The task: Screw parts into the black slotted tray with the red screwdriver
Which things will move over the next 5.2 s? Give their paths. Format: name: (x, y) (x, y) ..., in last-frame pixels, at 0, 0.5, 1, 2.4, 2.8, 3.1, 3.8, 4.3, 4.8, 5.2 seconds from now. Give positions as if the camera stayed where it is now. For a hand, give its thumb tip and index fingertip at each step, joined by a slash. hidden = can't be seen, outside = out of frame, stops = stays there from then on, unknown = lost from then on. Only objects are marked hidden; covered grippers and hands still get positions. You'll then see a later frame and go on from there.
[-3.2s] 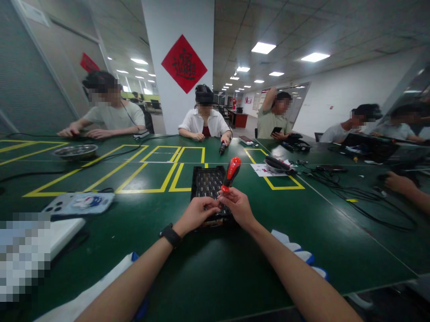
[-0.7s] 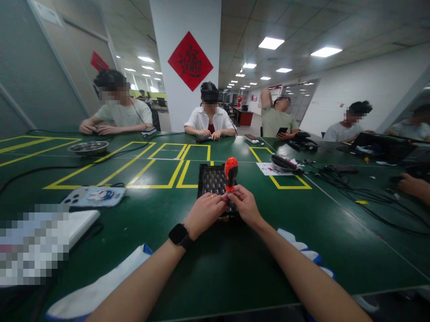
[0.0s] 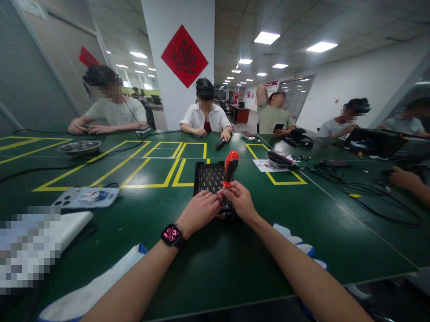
red and black screwdriver: (229, 174) (230, 175) (230, 172) (228, 173) (223, 173) (224, 173) (244, 174) (243, 176) (240, 176) (240, 174)
left hand: (222, 207)/(222, 205) (221, 206)/(221, 203) (220, 205)/(222, 205) (222, 204)/(222, 205) (221, 204)/(224, 205) (222, 206)/(222, 204) (218, 195)/(221, 193) (196, 195)/(200, 180) (225, 203)/(222, 201) (222, 199)/(223, 200)
right hand: (226, 191)/(224, 188) (225, 193)/(226, 188) (225, 192)/(220, 187) (223, 194)/(220, 189) (225, 192)/(218, 190) (223, 195)/(222, 191) (243, 180)/(237, 174) (244, 180)/(238, 176) (240, 181)/(235, 176) (237, 183)/(232, 176)

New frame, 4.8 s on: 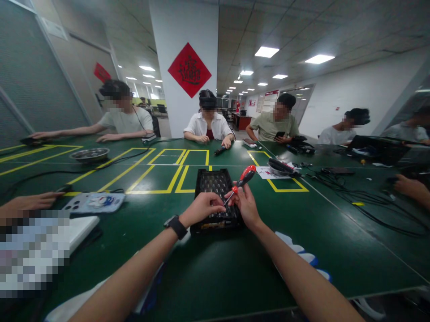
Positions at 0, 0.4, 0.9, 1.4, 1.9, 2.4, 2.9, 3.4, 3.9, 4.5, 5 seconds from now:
right hand: (241, 188)/(236, 183) (238, 189)/(233, 183) (234, 194)/(230, 187) (233, 193)/(231, 186) (233, 195)/(230, 187) (234, 195)/(229, 188) (234, 195)/(229, 188) (233, 195)/(227, 186) (235, 194)/(228, 185) (233, 196)/(226, 188) (232, 197)/(227, 187)

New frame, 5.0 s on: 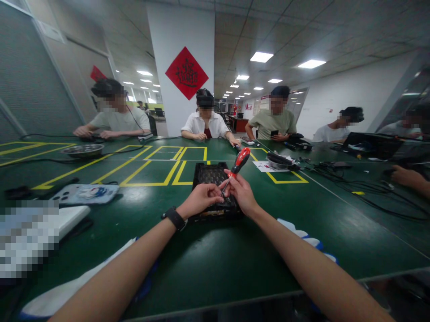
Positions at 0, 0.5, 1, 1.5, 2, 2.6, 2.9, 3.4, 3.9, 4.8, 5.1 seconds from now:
red and black screwdriver: (236, 169) (234, 166) (237, 167) (237, 167) (236, 165) (236, 168) (236, 168) (237, 167) (235, 167) (250, 166) (242, 171)
left hand: (225, 199)/(221, 198) (225, 199)/(222, 199) (226, 200)/(224, 197) (225, 198)/(224, 196) (224, 197)/(224, 197) (223, 196)/(223, 198) (225, 200)/(222, 198) (224, 198)/(225, 196) (223, 200)/(224, 200) (217, 185)/(222, 187) (211, 183)/(217, 184)
right hand: (232, 177)/(226, 170) (234, 176)/(228, 168) (234, 176)/(229, 170) (234, 175)/(228, 170) (234, 176)/(227, 170) (235, 175)/(227, 171) (235, 176)/(228, 171) (235, 176)/(229, 170) (235, 176)/(228, 171) (247, 172)/(243, 168) (238, 174)/(238, 170)

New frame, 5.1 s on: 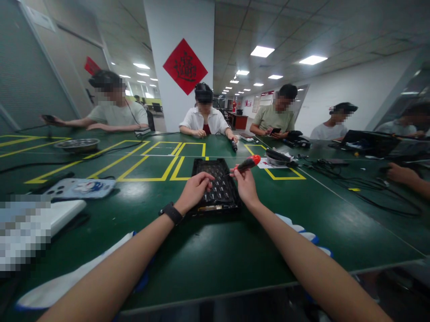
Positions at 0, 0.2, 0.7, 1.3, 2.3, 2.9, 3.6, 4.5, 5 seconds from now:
red and black screwdriver: (241, 167) (237, 172) (242, 170) (248, 168) (250, 168) (245, 167) (233, 170) (238, 164) (235, 165)
left hand: (209, 179)/(215, 180) (209, 180)/(214, 182) (210, 184)/(212, 184) (213, 187)/(213, 186) (213, 185)/(215, 184) (211, 184)/(215, 185) (211, 184)/(215, 184) (215, 178)/(219, 194) (219, 182)/(220, 199)
right hand: (237, 170)/(236, 166) (232, 175)/(232, 171) (237, 172)/(237, 170) (242, 169)/(241, 168) (245, 169)/(244, 169) (237, 172)/(238, 168) (228, 178)/(225, 168) (236, 172)/(230, 171) (233, 174)/(228, 172)

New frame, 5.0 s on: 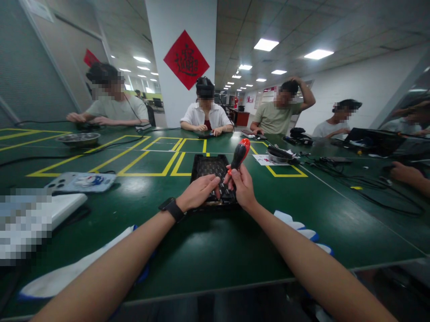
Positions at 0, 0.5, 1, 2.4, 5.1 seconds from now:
red and black screwdriver: (236, 161) (246, 160) (250, 166) (241, 158) (226, 152)
left hand: (220, 178)/(221, 195) (219, 179)/(222, 195) (221, 181)/(224, 194) (219, 180)/(217, 182) (222, 185)/(219, 189)
right hand: (234, 170)/(229, 168) (246, 164)/(239, 164) (253, 164)/(246, 167) (241, 162)/(234, 160) unknown

